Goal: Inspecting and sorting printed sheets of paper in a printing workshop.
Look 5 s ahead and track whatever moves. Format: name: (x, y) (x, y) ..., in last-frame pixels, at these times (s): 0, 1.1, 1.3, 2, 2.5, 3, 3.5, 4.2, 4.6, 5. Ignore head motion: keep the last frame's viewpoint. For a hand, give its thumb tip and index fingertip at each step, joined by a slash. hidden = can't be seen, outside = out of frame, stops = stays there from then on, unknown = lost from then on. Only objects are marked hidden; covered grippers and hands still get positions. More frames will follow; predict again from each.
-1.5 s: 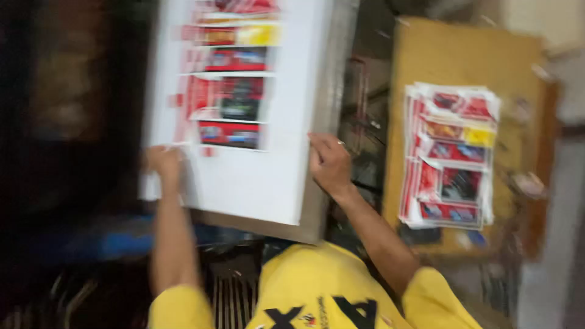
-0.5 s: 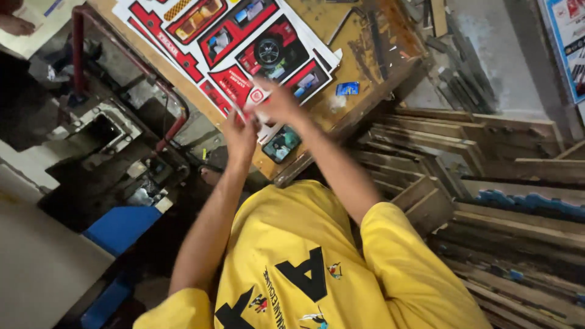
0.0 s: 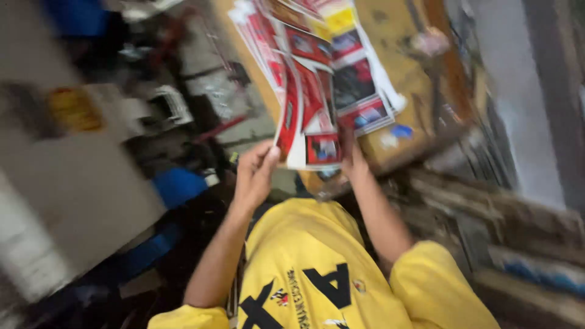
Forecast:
red car sticker sheet: (302, 69) outside hidden hidden hidden hidden hidden hidden hidden hidden
red car sticker sheet: (346, 55) (346, 55) (346, 55) (298, 54) (317, 55) (160, 45) (98, 85) hidden hidden hidden
red car sticker sheet: hidden hidden hidden hidden hidden (275, 85) (275, 85) (309, 54) (312, 50) (233, 70)
left hand: (276, 150)/(283, 148) (42, 221)/(40, 215) (74, 226)/(90, 222) (291, 132)/(289, 124) (287, 122)/(282, 97) (124, 153)/(135, 158) (97, 189)/(86, 193) (253, 176)/(256, 174) (280, 131)/(283, 134) (227, 135)/(228, 123)
right hand: (337, 115)/(325, 113) (221, 124)/(208, 111) (277, 131)/(277, 105) (291, 123)/(299, 100) (340, 117)/(339, 105) (208, 101)/(201, 86) (157, 126)/(139, 116) (277, 134)/(280, 131) (336, 111)/(342, 95) (297, 122)/(292, 107)

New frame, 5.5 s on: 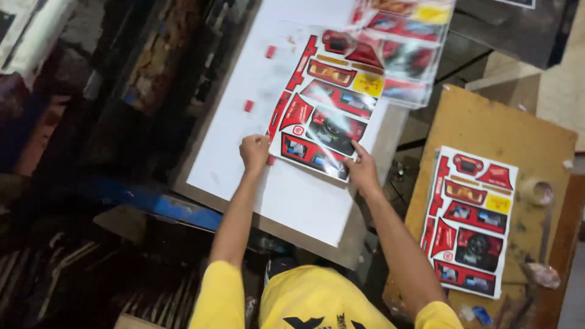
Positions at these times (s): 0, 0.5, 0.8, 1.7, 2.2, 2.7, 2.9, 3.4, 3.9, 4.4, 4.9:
red car sticker sheet: (329, 102) (288, 67) (288, 67) (288, 67) (288, 67) (288, 67) hidden hidden hidden hidden hidden
red car sticker sheet: (473, 219) (473, 219) (473, 219) (442, 177) (382, 105) (295, 94) (286, 87) hidden hidden hidden hidden
red car sticker sheet: hidden hidden hidden hidden (456, 204) (456, 204) (456, 204) (456, 204) (491, 211) (509, 204) (273, 94)
left hand: (268, 136)/(267, 142) (221, 125)/(215, 128) (235, 164)/(232, 169) (395, 216)/(396, 216) (315, 168)/(318, 170) (237, 133)/(234, 140) (222, 132)/(216, 138) (326, 216)/(327, 213) (367, 219)/(370, 224) (390, 208)/(394, 197) (244, 133)/(245, 139)
right hand: (348, 159)/(353, 142) (355, 163)/(350, 147) (392, 216)/(408, 202) (447, 234)/(482, 237) (401, 189)/(398, 172) (317, 153)/(332, 134) (328, 163)/(338, 140) (373, 226)/(392, 211) (384, 224)/(395, 214) (406, 228)/(409, 215) (322, 151)/(328, 137)

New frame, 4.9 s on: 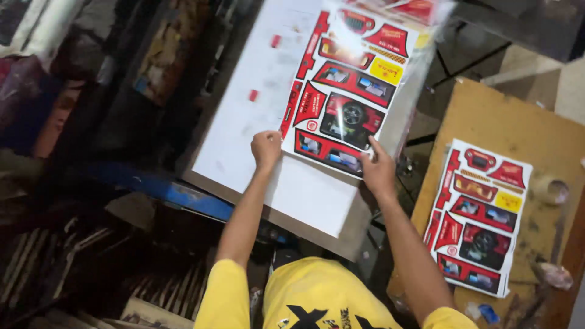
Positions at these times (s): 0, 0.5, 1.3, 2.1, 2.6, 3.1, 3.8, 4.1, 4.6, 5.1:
red car sticker sheet: (349, 90) (324, 37) (324, 37) (324, 37) (324, 37) hidden hidden hidden hidden hidden
red car sticker sheet: (478, 215) (478, 215) (471, 182) (456, 155) (300, 91) (334, 46) stops
red car sticker sheet: hidden hidden hidden (464, 203) (464, 203) (464, 203) (453, 178) (460, 185) (421, 144) (319, 93)
left hand: (279, 130)/(279, 136) (227, 125)/(224, 123) (377, 228)/(376, 231) (363, 193)/(364, 189) (253, 125)/(254, 131) (214, 131)/(215, 133) (387, 234)/(386, 226) (416, 225)/(417, 224) (361, 196)/(360, 198) (259, 124)/(258, 128)
right hand: (365, 152)/(371, 136) (363, 161)/(359, 149) (392, 216)/(401, 209) (412, 214)/(410, 199) (328, 147)/(338, 132) (384, 188)/(394, 174) (395, 221)/(411, 208) (451, 242)/(475, 235) (420, 214)/(417, 197) (332, 141)/(340, 127)

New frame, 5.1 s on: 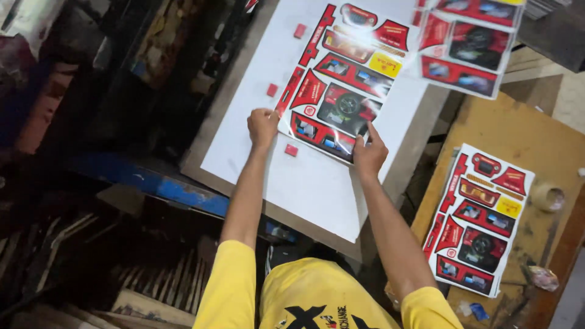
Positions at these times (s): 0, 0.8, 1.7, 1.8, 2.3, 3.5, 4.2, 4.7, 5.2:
red car sticker sheet: (478, 219) (478, 219) (491, 210) (478, 200) (375, 88) hidden hidden hidden hidden
red car sticker sheet: hidden hidden (477, 214) (477, 214) (477, 214) (454, 168) (434, 163) (359, 82) (309, 67)
left hand: (277, 112)/(275, 117) (353, 216)/(354, 211) (455, 233)/(462, 223) (448, 231)/(454, 223) (293, 127)/(293, 134) (379, 232)/(380, 229) (431, 213)/(432, 206) (294, 130)/(296, 141) (233, 113)/(230, 114)
right hand: (359, 137)/(369, 122) (402, 223)/(427, 210) (453, 247)/(463, 238) (436, 237)/(440, 223) (389, 143)/(394, 129) (402, 217)/(415, 201) (431, 233)/(438, 223) (388, 154)/(387, 139) (345, 144)/(345, 132)

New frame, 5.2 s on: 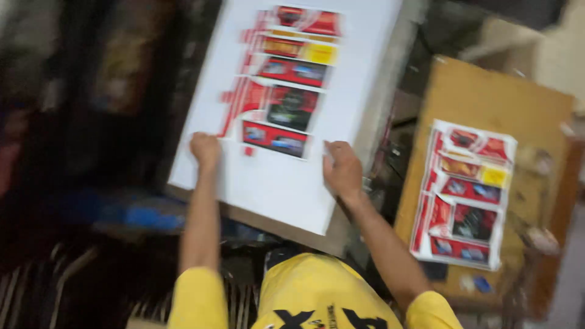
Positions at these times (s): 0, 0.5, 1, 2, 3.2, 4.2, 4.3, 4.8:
red car sticker sheet: (463, 192) (463, 192) (443, 160) (326, 78) hidden hidden (298, 92) (298, 92)
red car sticker sheet: hidden hidden hidden (451, 198) (459, 195) (464, 189) (436, 151) (294, 101)
left hand: (213, 135)/(211, 136) (347, 222)/(347, 217) (376, 217)/(373, 225) (258, 139)/(263, 148) (352, 245)/(351, 240) (396, 224)/(395, 221) (356, 203)/(358, 205) (235, 134)/(235, 139)
right hand: (331, 155)/(329, 143) (381, 211)/(402, 195) (399, 206)/(401, 206) (355, 144)/(359, 125) (382, 232)/(393, 211) (430, 225)/(422, 208) (421, 205)/(414, 191) (315, 152)/(320, 135)

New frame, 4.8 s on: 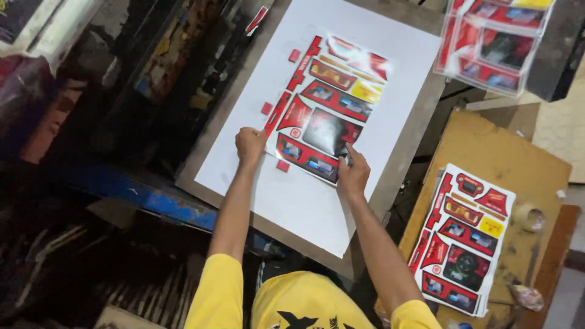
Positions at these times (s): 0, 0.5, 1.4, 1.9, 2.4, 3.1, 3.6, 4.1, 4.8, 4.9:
red car sticker sheet: (463, 238) (463, 238) (462, 217) (438, 153) (326, 110) hidden hidden hidden (427, 82) (427, 82)
red car sticker sheet: hidden hidden hidden (463, 239) (463, 239) (463, 239) (432, 202) (410, 201) (322, 114) (317, 113)
left hand: (262, 132)/(260, 137) (246, 155)/(249, 159) (407, 250)/(406, 251) (367, 204)/(367, 208) (262, 137)/(260, 142) (324, 226)/(324, 221) (386, 250)/(382, 249) (409, 252)/(412, 248) (256, 139)/(255, 144) (253, 139)/(252, 147)
right hand: (338, 160)/(345, 144) (385, 213)/(401, 200) (449, 271)/(466, 266) (428, 230)/(424, 214) (336, 167)/(344, 155) (379, 233)/(403, 225) (402, 244)/(413, 231) (411, 262)/(417, 251) (329, 166)/(340, 151) (328, 164)/(335, 151)

